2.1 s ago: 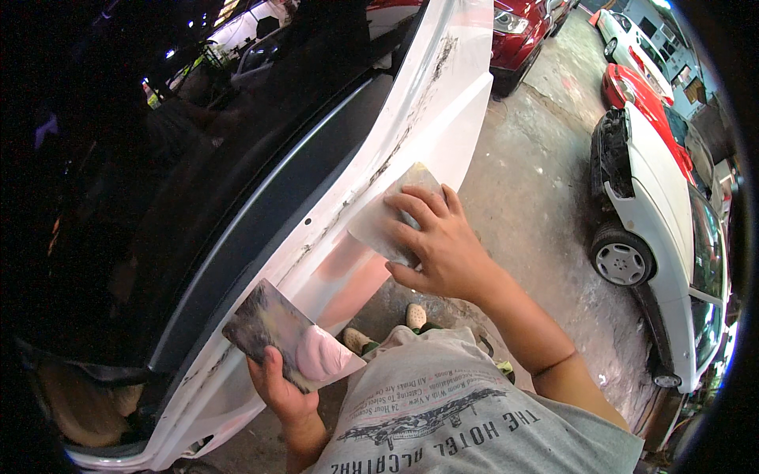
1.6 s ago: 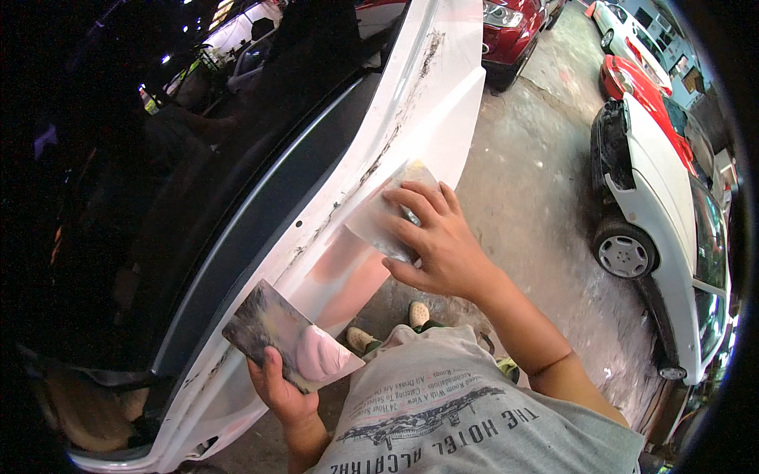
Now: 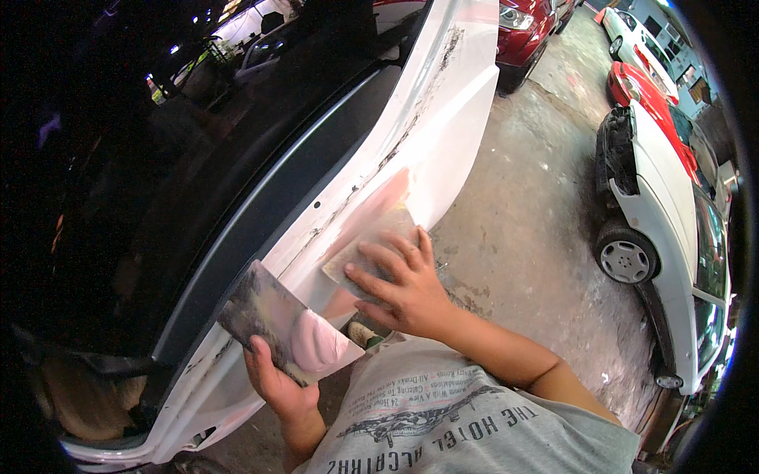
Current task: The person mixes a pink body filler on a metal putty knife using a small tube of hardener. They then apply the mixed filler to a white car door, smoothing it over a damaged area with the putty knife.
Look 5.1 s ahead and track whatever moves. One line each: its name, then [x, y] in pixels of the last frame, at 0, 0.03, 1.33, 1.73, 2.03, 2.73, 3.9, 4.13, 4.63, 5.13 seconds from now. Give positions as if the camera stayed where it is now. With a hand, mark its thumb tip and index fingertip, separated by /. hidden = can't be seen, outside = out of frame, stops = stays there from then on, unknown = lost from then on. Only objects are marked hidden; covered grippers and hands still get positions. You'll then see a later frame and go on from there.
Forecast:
metal putty blade with pink filler blob: [288, 324] [289, 322] [260, 322] [264, 319] [266, 317] [269, 321] [280, 317] stops
gray flat putty spreader: [372, 252] [377, 254] [374, 231] [377, 231] [376, 233] [390, 226] [444, 171] [420, 199] [376, 220] [417, 187]
left hand: [254, 338]/[254, 305] [256, 335]/[254, 303] [240, 343]/[219, 319] unknown
right hand: [367, 305]/[350, 271] [373, 307]/[357, 271] [375, 290]/[353, 255] [379, 288]/[358, 255] [372, 293]/[354, 259] [385, 285]/[363, 257] [438, 212]/[421, 180] [416, 247]/[397, 214] [380, 278]/[353, 255] [414, 235]/[388, 210]

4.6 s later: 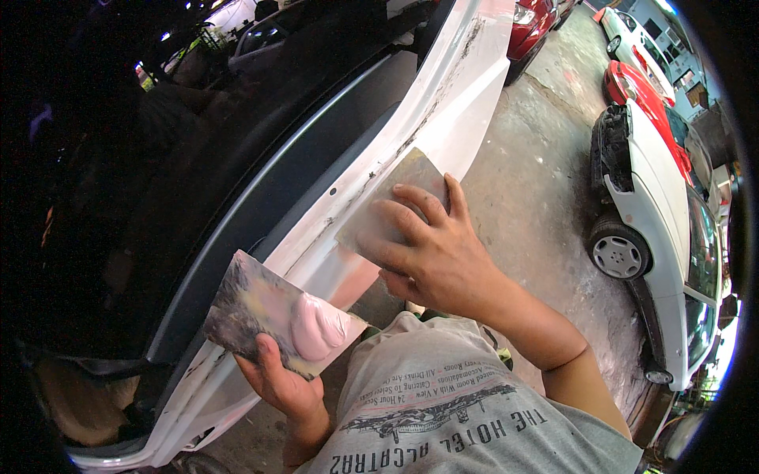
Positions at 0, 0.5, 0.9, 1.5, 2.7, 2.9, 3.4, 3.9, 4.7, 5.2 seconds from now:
metal putty blade with pink filler blob: [281, 315] [286, 313] [288, 316] [282, 317] [293, 318] [294, 321] [293, 326] [299, 323] [302, 333] [305, 329]
gray flat putty spreader: [393, 210] [434, 176] [459, 157] [391, 207] [452, 184] [417, 208] [395, 200] [459, 151] [396, 201] [403, 210]
left hand: [262, 335]/[233, 309] [260, 336]/[245, 305] [268, 336]/[239, 309] [257, 338]/[239, 309] [269, 339]/[249, 311] [276, 344]/[247, 312] [270, 348]/[248, 315] [278, 345]/[248, 316] [280, 352]/[250, 324] [283, 347]/[255, 318]
right hand: [395, 271]/[369, 246] [430, 226]/[405, 199] [456, 204]/[436, 171] [395, 269]/[367, 240] [447, 231]/[435, 188] [417, 268]/[394, 236] [398, 261]/[374, 233] [453, 197]/[436, 162] [389, 253]/[377, 225] [396, 260]/[383, 233]

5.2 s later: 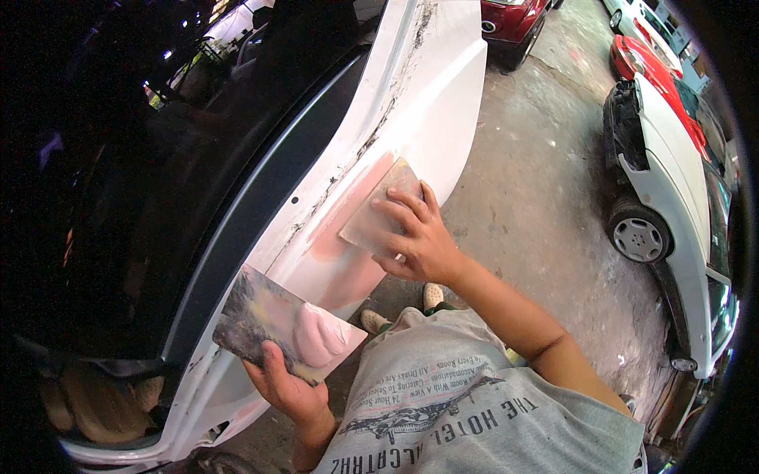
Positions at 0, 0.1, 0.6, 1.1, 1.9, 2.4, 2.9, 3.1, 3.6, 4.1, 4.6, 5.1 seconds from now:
metal putty blade with pink filler blob: [287, 327] [286, 326] [280, 326] [264, 287] [239, 324] [242, 325] [245, 328] [247, 330] [253, 327] [272, 317] [282, 272] [254, 306]
gray flat putty spreader: [383, 207] [373, 212] [358, 230] [372, 289] [354, 231] [360, 231] [372, 212] [370, 203] [375, 195] [388, 185] [404, 267] [405, 243]
left hand: [263, 343]/[245, 317] [262, 343]/[246, 317] [257, 343]/[243, 318] [254, 311]/[225, 290] [220, 349]/[202, 331] [223, 351]/[204, 330] [228, 353]/[209, 333] [227, 355]/[211, 334] [233, 353]/[217, 331] [247, 338]/[234, 312] [274, 297]/[244, 276] [248, 331]/[215, 318]
right hand: [382, 258]/[362, 232] [374, 264]/[354, 239] [360, 277]/[337, 253] [388, 354]/[352, 327] [358, 283]/[331, 263] [366, 280]/[339, 261] [374, 263]/[351, 240] [371, 254]/[350, 231] [375, 246]/[356, 223] [387, 229]/[370, 205] [416, 329]/[385, 298] [410, 299]/[383, 269]

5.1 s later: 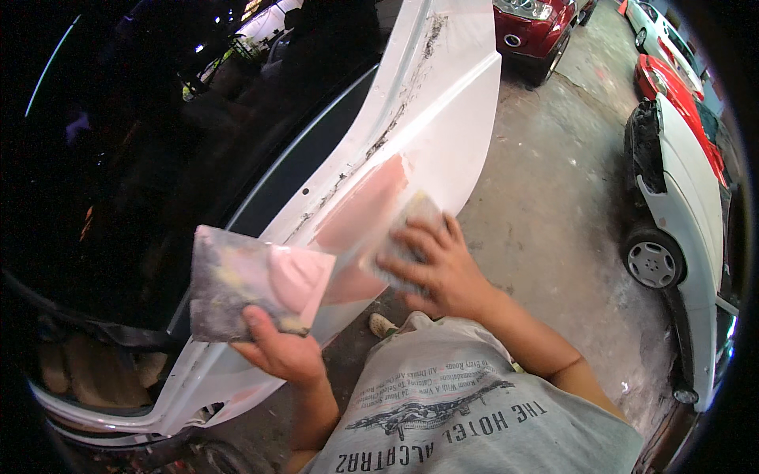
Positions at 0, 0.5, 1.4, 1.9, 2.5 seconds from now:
metal putty blade with pink filler blob: [259, 286] [261, 305] [269, 299] [275, 297] [280, 299]
gray flat putty spreader: [406, 242] [392, 183] [400, 189] [402, 176] [407, 195]
left hand: [249, 306]/[221, 294] [245, 326]/[221, 309] [251, 321]/[227, 303] [256, 318]/[231, 299] [259, 320]/[234, 301]
right hand: [407, 296]/[382, 264] [394, 231]/[370, 204] [398, 231]/[381, 202] [398, 225]/[382, 190] [405, 243]/[387, 210]

